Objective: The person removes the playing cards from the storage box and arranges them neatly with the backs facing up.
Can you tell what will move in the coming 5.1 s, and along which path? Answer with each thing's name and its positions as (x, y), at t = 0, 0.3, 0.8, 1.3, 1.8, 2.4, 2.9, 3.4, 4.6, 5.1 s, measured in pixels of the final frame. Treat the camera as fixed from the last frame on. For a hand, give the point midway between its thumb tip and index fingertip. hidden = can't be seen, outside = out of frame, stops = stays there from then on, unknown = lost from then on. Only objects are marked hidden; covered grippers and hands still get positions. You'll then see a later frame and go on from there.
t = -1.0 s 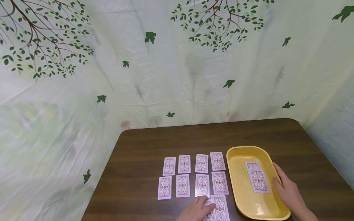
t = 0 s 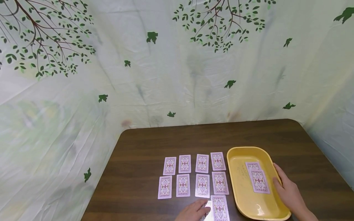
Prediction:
pink-backed playing card: (260, 182) (260, 182) (260, 182) (260, 182) (260, 182) (260, 182) (260, 182) (261, 181) (261, 190) (261, 190)
left hand: (205, 216) (205, 214) (203, 204) (205, 213) (221, 189) (252, 182) (260, 180) (260, 182) (260, 188) (262, 192)

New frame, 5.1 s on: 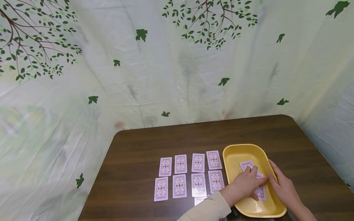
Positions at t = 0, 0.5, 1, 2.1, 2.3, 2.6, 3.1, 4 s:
pink-backed playing card: (257, 188) (257, 187) (258, 184) (228, 190) (219, 189) (207, 194) (187, 201) (181, 208)
left hand: (257, 189) (256, 192) (258, 188) (228, 198) (219, 196) (208, 200) (187, 205) (181, 212)

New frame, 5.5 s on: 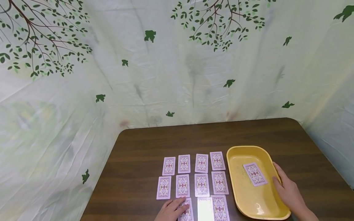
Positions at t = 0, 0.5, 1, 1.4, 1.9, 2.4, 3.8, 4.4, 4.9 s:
pink-backed playing card: (255, 174) (255, 174) (255, 174) (255, 174) (255, 174) (255, 175) (259, 181) (259, 191) (258, 191)
left hand: (184, 215) (184, 214) (205, 203) (242, 184) (259, 178) (257, 181) (258, 185) (256, 190) (255, 190)

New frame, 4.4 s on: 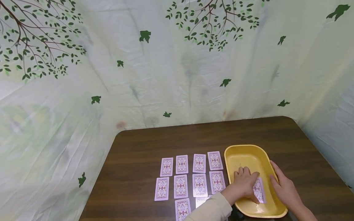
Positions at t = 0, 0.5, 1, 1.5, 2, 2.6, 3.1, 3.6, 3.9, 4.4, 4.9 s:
pink-backed playing card: (256, 190) (256, 190) (256, 190) (256, 190) (257, 187) (232, 184) (174, 197) (165, 208) (165, 213) (163, 216) (163, 216)
left hand: (254, 189) (253, 189) (256, 195) (256, 197) (258, 192) (229, 186) (173, 200) (164, 210) (162, 215) (163, 217) (162, 218)

